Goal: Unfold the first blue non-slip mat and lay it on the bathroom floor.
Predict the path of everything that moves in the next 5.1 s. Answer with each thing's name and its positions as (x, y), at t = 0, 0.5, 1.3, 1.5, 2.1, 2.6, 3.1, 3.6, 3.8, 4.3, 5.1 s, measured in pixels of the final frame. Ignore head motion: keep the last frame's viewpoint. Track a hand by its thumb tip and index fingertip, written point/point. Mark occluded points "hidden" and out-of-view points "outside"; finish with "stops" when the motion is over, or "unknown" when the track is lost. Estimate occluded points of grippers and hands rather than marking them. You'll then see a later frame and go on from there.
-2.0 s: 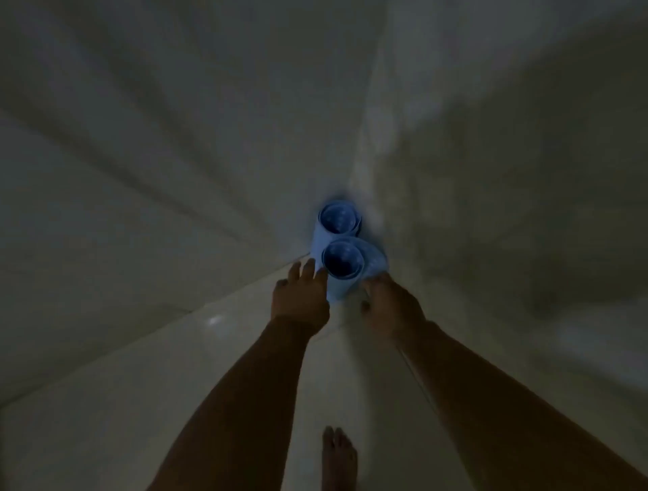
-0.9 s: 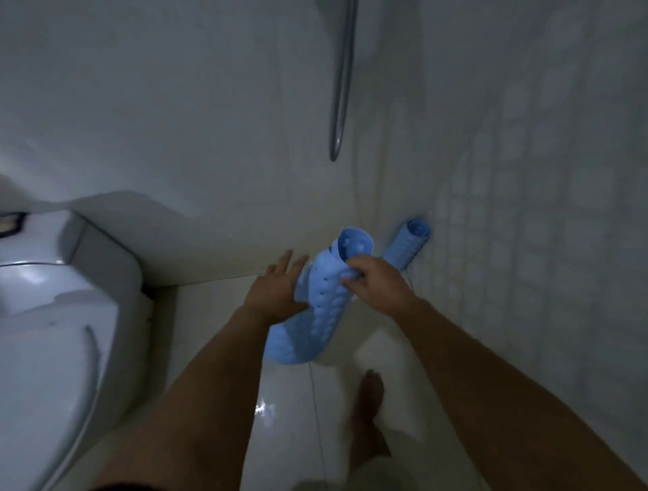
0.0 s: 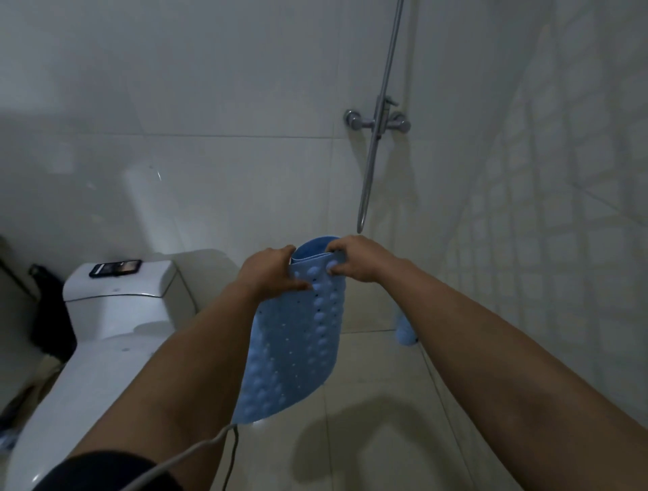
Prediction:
blue non-slip bath mat: (292, 332) (312, 298) (285, 362) (294, 378) (298, 413) (299, 399) stops
left hand: (310, 284)/(294, 257) (324, 248)/(311, 240) (285, 318)/(260, 313) (249, 365)/(245, 362) (245, 406)/(241, 408) (284, 400)/(271, 388) (284, 395)/(269, 384) (285, 384)/(271, 373) (285, 384)/(272, 373) (266, 378)/(257, 366) (261, 374)/(257, 366)
right hand: (329, 268)/(326, 255) (358, 268)/(358, 248) (372, 328)/(373, 333) (365, 351)/(368, 358) (350, 399)/(362, 403) (314, 399)/(327, 386) (307, 387)/(322, 374) (307, 378)/(322, 365) (307, 378)/(322, 365) (303, 372)/(317, 361) (266, 370)/(267, 360)

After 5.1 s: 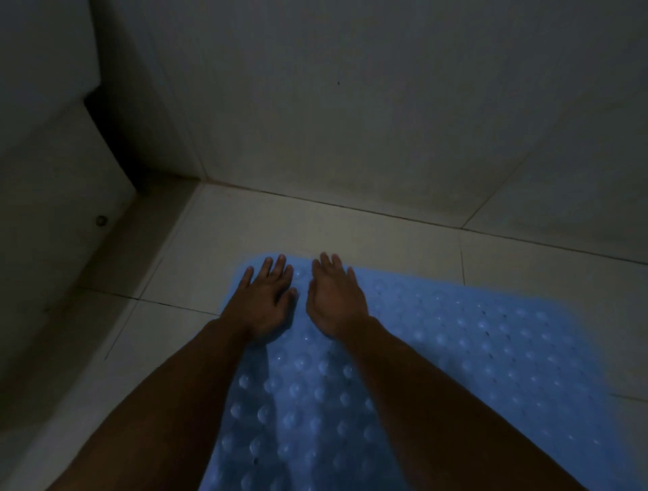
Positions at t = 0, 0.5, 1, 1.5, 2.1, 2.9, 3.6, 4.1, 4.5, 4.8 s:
left hand: (295, 289)/(289, 263) (267, 275)/(264, 254) (265, 276)/(257, 257) (394, 311)/(372, 273) (389, 309)/(378, 279) (363, 289)/(354, 266) (458, 314)/(440, 279) (466, 323)/(451, 292) (461, 312)/(452, 292) (440, 307)/(430, 280)
right hand: (312, 282)/(318, 256) (294, 295)/(319, 267) (293, 288)/(314, 266) (407, 259)/(398, 269) (425, 303)/(422, 287) (380, 310)/(406, 280) (490, 292)/(494, 277) (505, 316)/(505, 295) (468, 319)/(473, 292) (456, 324)/(474, 296)

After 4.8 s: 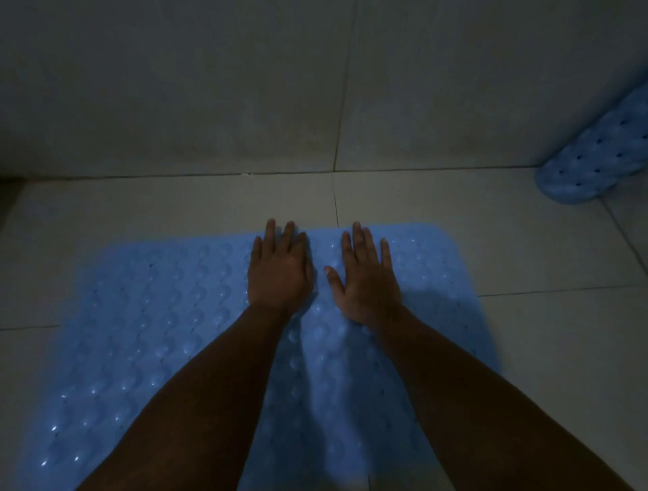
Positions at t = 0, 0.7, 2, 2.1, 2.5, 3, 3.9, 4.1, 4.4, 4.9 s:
left hand: (306, 257)/(297, 233) (343, 236)/(329, 209) (390, 257)/(379, 238) (385, 259)/(373, 240) (373, 255)/(361, 234) (367, 266)/(355, 242) (420, 312)/(396, 267) (422, 311)/(393, 267) (416, 304)/(393, 267) (315, 287)/(308, 259)
right hand: (329, 270)/(348, 237) (377, 231)/(375, 219) (407, 272)/(421, 243) (408, 271)/(422, 244) (405, 270)/(422, 242) (387, 288)/(410, 255) (423, 244)/(416, 235) (427, 251)/(419, 245) (440, 252)/(432, 247) (322, 313)/(341, 269)

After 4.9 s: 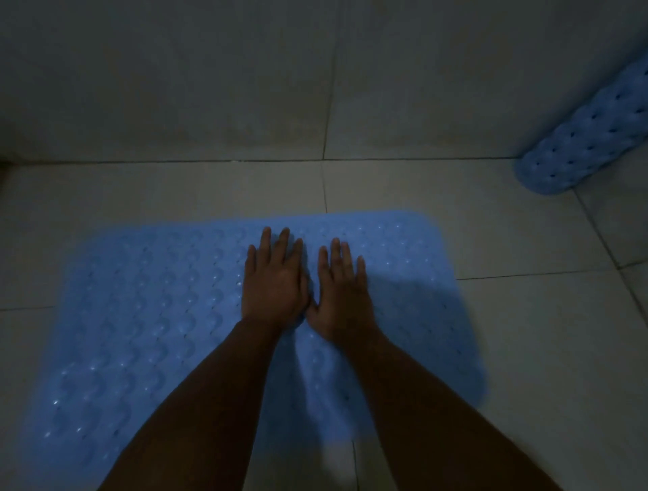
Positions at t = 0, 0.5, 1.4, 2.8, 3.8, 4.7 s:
left hand: (302, 269)/(294, 243) (280, 255)/(273, 231) (332, 299)/(309, 262) (197, 273)/(193, 249) (257, 299)/(243, 262) (102, 292)/(102, 266)
right hand: (308, 294)/(326, 252) (299, 288)/(326, 249) (340, 254)/(337, 245) (227, 298)/(260, 258) (266, 253)/(268, 235) (144, 313)/(185, 264)

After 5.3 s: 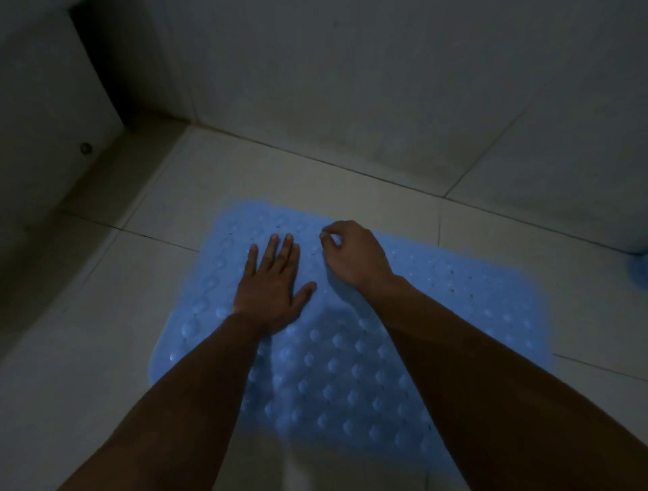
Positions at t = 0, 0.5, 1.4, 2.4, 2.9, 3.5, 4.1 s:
left hand: (310, 278)/(293, 242) (307, 278)/(297, 244) (195, 250)/(187, 229) (252, 271)/(229, 237) (246, 270)/(235, 241) (261, 301)/(241, 261) (219, 260)/(219, 246)
right hand: (323, 233)/(323, 230) (343, 240)/(341, 239) (215, 277)/(253, 241) (271, 217)/(269, 208) (272, 220)/(273, 221) (307, 247)/(306, 252) (238, 298)/(263, 270)

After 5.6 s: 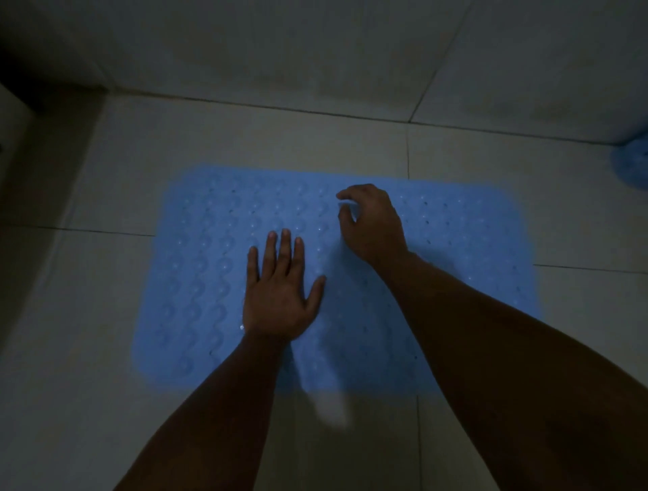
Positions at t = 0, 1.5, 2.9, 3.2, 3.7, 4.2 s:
left hand: (320, 279)/(295, 240) (268, 258)/(259, 230) (401, 260)/(390, 238) (397, 260)/(389, 227) (398, 250)/(389, 216) (505, 299)/(490, 255)
right hand: (346, 210)/(341, 200) (309, 277)/(323, 243) (416, 280)/(429, 249) (402, 285)/(430, 248) (395, 293)/(429, 249) (529, 254)/(520, 236)

